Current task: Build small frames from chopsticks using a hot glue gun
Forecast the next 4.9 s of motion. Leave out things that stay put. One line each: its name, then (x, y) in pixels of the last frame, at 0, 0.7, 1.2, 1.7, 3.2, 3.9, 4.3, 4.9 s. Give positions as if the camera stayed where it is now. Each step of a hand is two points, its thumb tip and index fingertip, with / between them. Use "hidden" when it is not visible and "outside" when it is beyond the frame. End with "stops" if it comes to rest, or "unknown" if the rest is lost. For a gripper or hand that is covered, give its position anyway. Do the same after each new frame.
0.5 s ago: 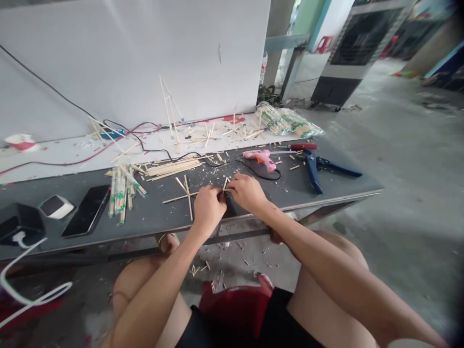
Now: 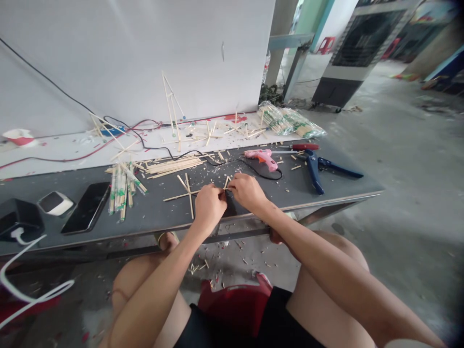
left hand: (222, 194)/(226, 195) (223, 193)/(226, 195) (222, 194)/(225, 196) (222, 194)/(225, 197) (232, 186)/(235, 181) (230, 187)/(238, 186) (231, 184)/(237, 182) (224, 194)/(226, 197)
right hand: (232, 187)/(229, 192) (241, 192)/(238, 194) (233, 186)/(229, 189) (233, 185)/(228, 190) (240, 189)/(236, 190) (241, 189)/(237, 190) (240, 189)/(237, 190) (230, 186)/(229, 189)

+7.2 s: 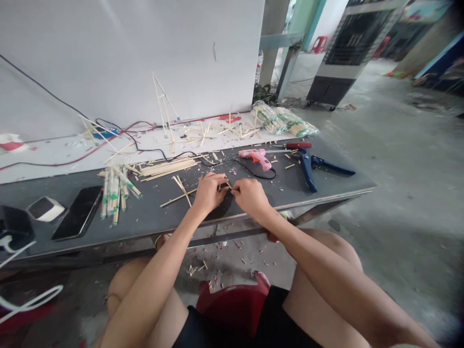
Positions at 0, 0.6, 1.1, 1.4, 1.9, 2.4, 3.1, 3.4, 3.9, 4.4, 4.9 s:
left hand: (227, 187)/(230, 183) (225, 188)/(229, 182) (226, 187)/(230, 183) (223, 183)/(226, 179) (215, 193)/(218, 195) (216, 195)/(220, 197) (217, 195)/(219, 198) (218, 196)/(217, 200) (219, 196)/(216, 201) (217, 196)/(217, 200) (218, 195)/(217, 195)
right hand: (235, 191)/(233, 193) (235, 190)/(233, 194) (234, 191)/(233, 194) (233, 191)/(233, 192) (223, 186)/(221, 190) (224, 187)/(222, 189) (224, 186)/(221, 190) (234, 176)/(231, 180) (227, 178)/(223, 178) (223, 180)/(222, 179) (226, 175)/(225, 177)

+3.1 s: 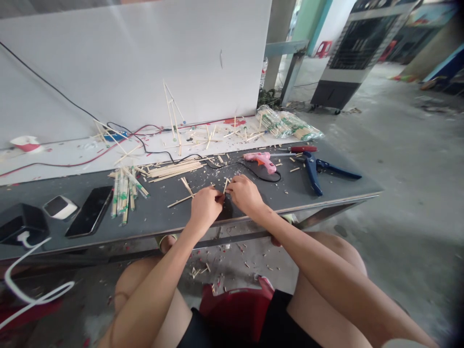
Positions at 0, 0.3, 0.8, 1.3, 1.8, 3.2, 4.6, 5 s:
A-shaped chopstick frame: (226, 187) (229, 188) (229, 187) (229, 187) (228, 186) (225, 191) (228, 177) (226, 172)
pink hot glue gun: (262, 159) (262, 159) (262, 159) (262, 159) (262, 159) (262, 159) (261, 158) (277, 148)
left hand: (222, 196)/(225, 200) (224, 198)/(223, 201) (225, 197)/(221, 202) (223, 197)/(222, 201) (224, 196)/(223, 197) (223, 193)/(226, 196) (221, 186)/(222, 187) (220, 182)/(220, 183)
right hand: (230, 188)/(227, 192) (239, 178)/(236, 182) (232, 180)/(229, 180) (228, 181)/(228, 180) (232, 177)/(231, 179) (231, 187)/(229, 190) (264, 162)/(270, 166) (260, 159)/(264, 161)

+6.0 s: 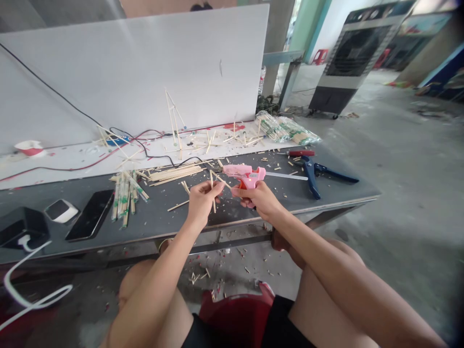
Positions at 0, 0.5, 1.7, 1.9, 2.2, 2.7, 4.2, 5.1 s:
A-shaped chopstick frame: (217, 182) (216, 180) (216, 181) (219, 178) (224, 175) (218, 179) (222, 176) (222, 176)
pink hot glue gun: (246, 175) (246, 175) (246, 176) (250, 172) (256, 169) (249, 175) (253, 173) (251, 179)
left hand: (225, 183)/(224, 186) (225, 183)/(222, 186) (223, 183)/(221, 188) (218, 179)/(220, 185) (220, 184)/(219, 184) (223, 187)/(221, 184) (218, 190)/(217, 184) (215, 186)/(215, 186)
right hand: (231, 192)/(236, 191) (231, 190)/(235, 190) (230, 191)/(234, 191) (234, 186)/(238, 187) (238, 183)/(242, 184) (232, 189)/(236, 190) (236, 186)/(240, 188) (250, 189)/(246, 183)

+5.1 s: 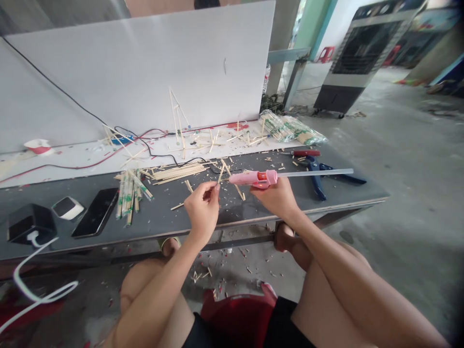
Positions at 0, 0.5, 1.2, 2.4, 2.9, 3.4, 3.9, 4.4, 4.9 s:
pink hot glue gun: (255, 179) (253, 180) (268, 162) (269, 169) stops
left hand: (219, 186)/(218, 186) (219, 186)/(219, 186) (218, 186)/(218, 186) (222, 190)/(224, 190) (224, 191)/(226, 190) (224, 190)/(226, 191) (225, 191)/(227, 191) (224, 191)/(226, 192) (220, 188)/(222, 187)
right hand: (254, 189)/(250, 182) (252, 190)/(249, 186) (254, 174)/(263, 179) (233, 182)/(230, 187) (234, 183)/(231, 187) (234, 183)/(232, 187) (235, 182)/(232, 187) (235, 183)/(231, 188) (238, 185)/(238, 184)

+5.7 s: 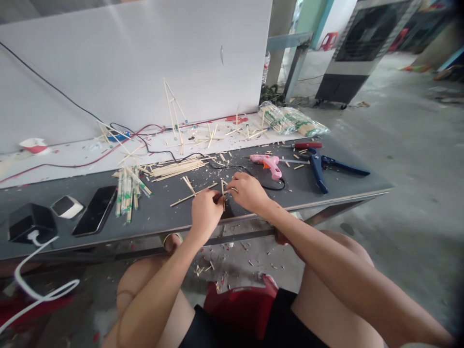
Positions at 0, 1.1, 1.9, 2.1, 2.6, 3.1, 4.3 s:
A-shaped chopstick frame: (225, 189) (227, 184) (230, 184) (229, 184) (228, 172) (223, 176) (226, 174)
left hand: (223, 197)/(223, 196) (225, 194)/(228, 193) (226, 193)/(228, 193) (226, 192)/(227, 190) (227, 184)/(224, 176) (225, 185)/(228, 182) (223, 184)/(222, 182)
right hand: (232, 189)/(228, 191) (233, 184)/(230, 189) (241, 190)/(239, 190) (242, 188)/(239, 191) (242, 181)/(235, 181) (238, 186)/(233, 186) (241, 184)/(237, 183)

